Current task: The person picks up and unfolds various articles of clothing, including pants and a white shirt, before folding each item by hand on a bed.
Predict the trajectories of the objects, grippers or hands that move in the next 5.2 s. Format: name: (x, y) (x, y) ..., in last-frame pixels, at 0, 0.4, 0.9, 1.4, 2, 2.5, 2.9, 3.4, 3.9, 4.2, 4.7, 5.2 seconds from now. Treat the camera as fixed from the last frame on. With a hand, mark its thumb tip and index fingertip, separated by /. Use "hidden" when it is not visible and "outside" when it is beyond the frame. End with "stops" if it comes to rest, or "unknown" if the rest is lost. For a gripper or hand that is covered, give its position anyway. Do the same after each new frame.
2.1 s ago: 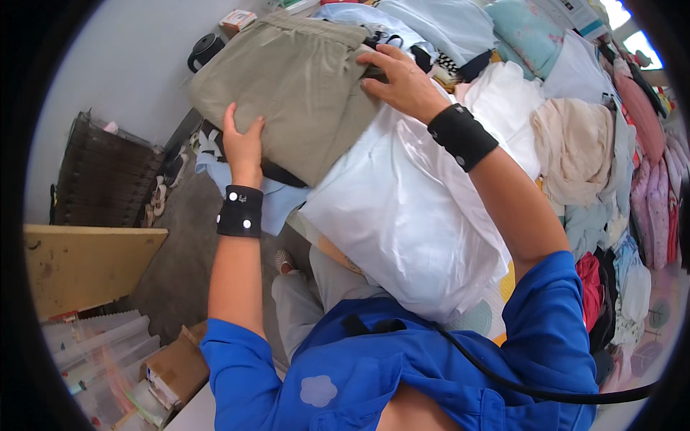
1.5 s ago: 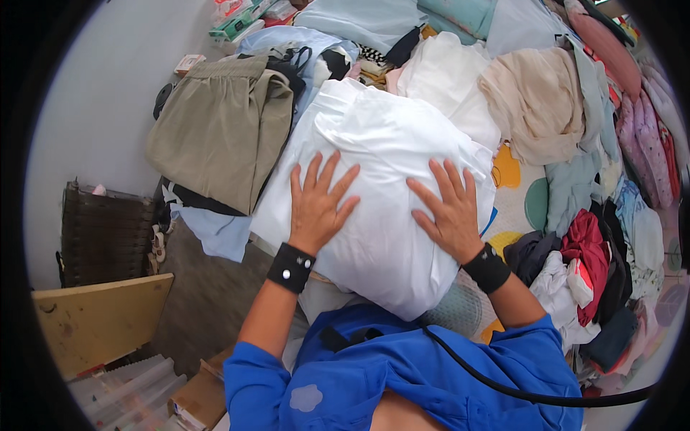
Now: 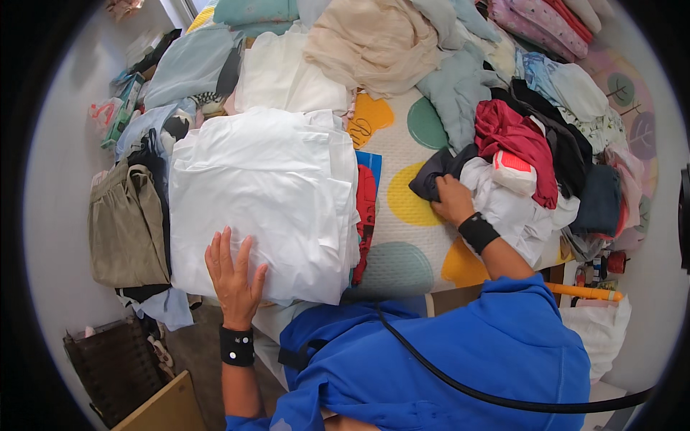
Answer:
dark gray drawstring pants: (440, 172) (463, 123) (450, 106) (430, 121) (412, 79) (187, 110) (197, 163) (223, 188) (221, 153) (232, 225) stops
white and red tissue pack: (514, 172) (514, 172) (514, 172) (514, 172) (514, 172) (514, 172) (514, 172) (514, 172) (514, 172) (514, 172) (512, 149) (522, 267)
left hand: (263, 264)/(249, 238) (268, 263)/(265, 242) (269, 266)/(267, 247) (281, 270)/(281, 253) (291, 274)/(290, 254) (253, 241)/(215, 212) (187, 220)/(166, 200) (177, 264)/(176, 241) (178, 225)/(187, 204) (183, 240)/(187, 224) (207, 267)/(209, 254) (209, 271)/(210, 259)
right hand: (432, 204)/(435, 180) (488, 116)/(479, 105) (529, 58)/(521, 54) (399, 179)/(402, 147) (468, 35)/(456, 32) (195, 77)/(155, 62) (199, 289)/(153, 233) (350, 85)/(353, 71) (187, 222)/(147, 208) (448, 170)/(457, 138) (539, 151)/(535, 148) (544, 274)/(535, 271)

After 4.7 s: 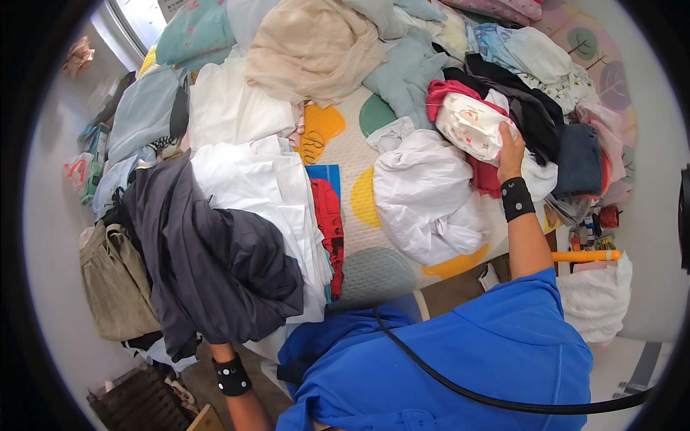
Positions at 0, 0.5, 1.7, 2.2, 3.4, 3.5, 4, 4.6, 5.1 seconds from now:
dark gray drawstring pants: (210, 264) (208, 264) (208, 267) (204, 267) (191, 271) (187, 274) (176, 297) (163, 302) (191, 248)
white and red tissue pack: (474, 127) (512, 242) (489, 188) stops
crumpled white shirt: (426, 194) (426, 194) (374, 193) (478, 55) (398, 106) stops
left hand: (197, 307)/(197, 293) (200, 310)/(199, 297) (209, 324)/(199, 313) (205, 322)/(195, 310) (178, 318)/(181, 297) (177, 317)/(178, 298) (146, 349)/(142, 316) (117, 372)/(107, 339) (155, 300)/(156, 285)
right hand: (505, 124)/(500, 121) (536, 244)/(526, 242) (369, 197)/(363, 177) (490, 45)/(497, 36) (230, 261)/(220, 255) (219, 240)/(209, 235) (212, 215)/(179, 209) (220, 237)/(215, 232) (192, 140)/(184, 125)

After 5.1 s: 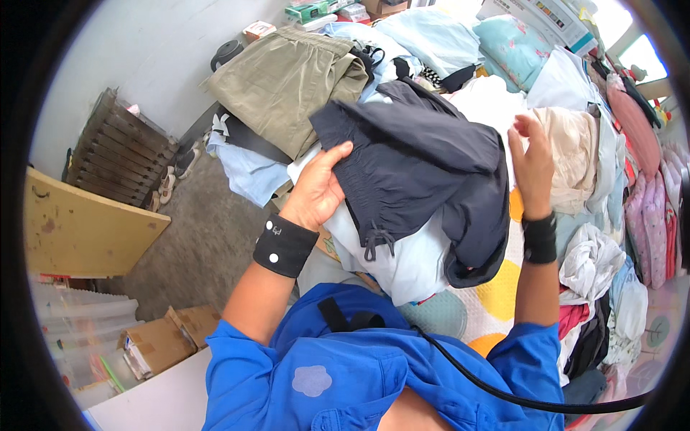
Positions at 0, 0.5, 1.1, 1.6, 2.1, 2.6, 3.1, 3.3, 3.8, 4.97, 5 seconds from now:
dark gray drawstring pants: (426, 167) (412, 162) (439, 172) (432, 178) (423, 179) (461, 193) (462, 188) (458, 183) (471, 190) (445, 190) (445, 190)
left hand: (346, 144)/(355, 138) (359, 193)/(358, 191) (372, 185)/(360, 176) (355, 182)/(344, 178) (358, 181)/(350, 168) (397, 218)/(405, 204) (403, 228)/(422, 212) (395, 234)/(414, 198) (379, 213)/(378, 198) (390, 289)/(381, 259) (389, 289)/(382, 260)
right hand: (508, 134)/(514, 121) (494, 215)/(498, 174) (562, 191)/(561, 171) (465, 173)/(466, 148) (464, 141)/(465, 138) (400, 196)/(405, 168) (414, 194)/(410, 177) (488, 163)/(484, 153) (560, 150)/(550, 136) (434, 182)/(440, 168) (434, 181)/(439, 169)

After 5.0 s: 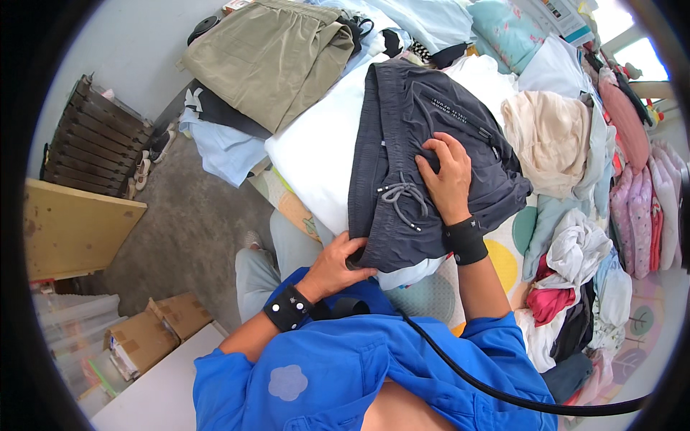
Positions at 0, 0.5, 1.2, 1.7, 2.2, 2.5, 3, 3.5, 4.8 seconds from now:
dark gray drawstring pants: (437, 167) (433, 168) (428, 164) (429, 152) (419, 177) (414, 177) (403, 182) (394, 174) (400, 178)
left hand: (376, 273)/(367, 241) (362, 239)/(345, 245) (314, 204)/(333, 175) (260, 189)/(275, 166) (276, 210)/(289, 183) (283, 218)/(292, 189) (300, 225)/(289, 197) (299, 203)/(291, 207) (305, 203)/(313, 196)
right hand: (425, 158)/(431, 145) (424, 106)/(429, 100) (517, 202)/(495, 205) (569, 174)/(575, 157) (528, 219)/(530, 219) (510, 182)/(519, 172) (411, 114)/(418, 95) (427, 73)/(436, 68) (429, 79)/(437, 81)

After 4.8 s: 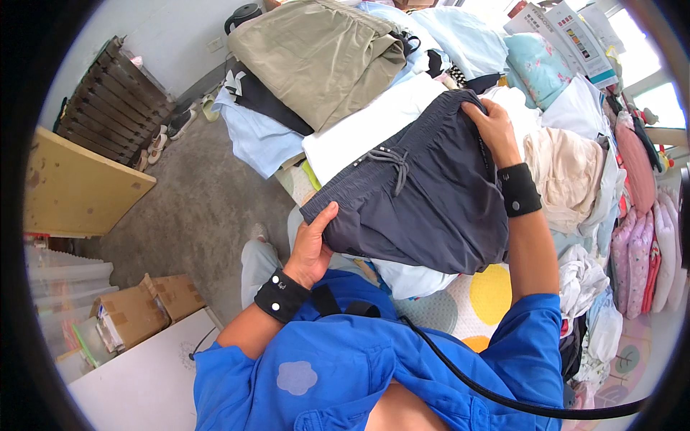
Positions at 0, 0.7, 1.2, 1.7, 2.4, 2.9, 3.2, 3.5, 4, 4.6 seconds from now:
dark gray drawstring pants: (426, 194) (434, 226) (414, 143) (491, 107) (413, 158) (399, 156) (420, 187) (403, 185) (403, 203) (410, 255)
left hand: (332, 205)/(339, 199) (370, 230)/(374, 214) (318, 56)/(368, 40) (146, 8)/outside (233, 91)/(245, 82) (223, 95)/(236, 87) (224, 112)/(253, 116) (253, 174)/(264, 175) (244, 235)/(261, 228) (118, 293)/(158, 251)
right hand: (464, 105)/(469, 107) (374, 265)/(368, 244) (419, 251)/(427, 234) (596, 234)/(607, 229) (517, 247)/(520, 240) (512, 209)/(512, 207) (570, 186)/(564, 189) (521, 159)/(520, 163) (500, 254)/(488, 257) (510, 241)/(501, 232)

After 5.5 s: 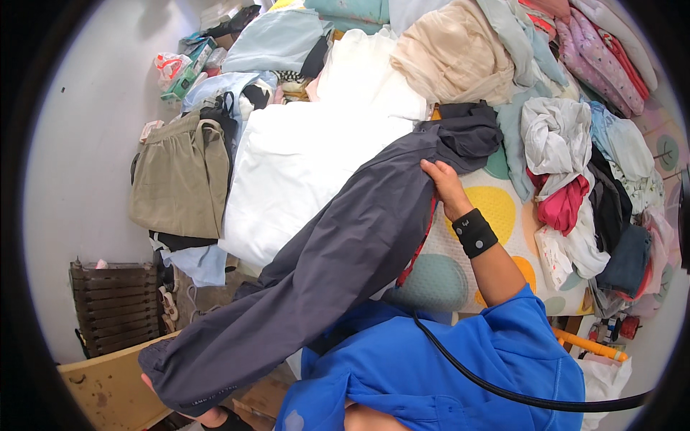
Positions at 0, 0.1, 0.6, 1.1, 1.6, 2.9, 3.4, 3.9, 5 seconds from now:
dark gray drawstring pants: (340, 248) (340, 249) (337, 276) (347, 274) (363, 304) (363, 278) (363, 280) (339, 295) (243, 225)
right hand: (423, 159)/(423, 172) (432, 159)/(433, 174) (515, 173)/(510, 185) (476, 205)/(488, 204) (584, 155)/(572, 153) (525, 102)/(519, 96) (408, 235)/(396, 215) (405, 235)/(402, 226) (510, 78)/(505, 77)

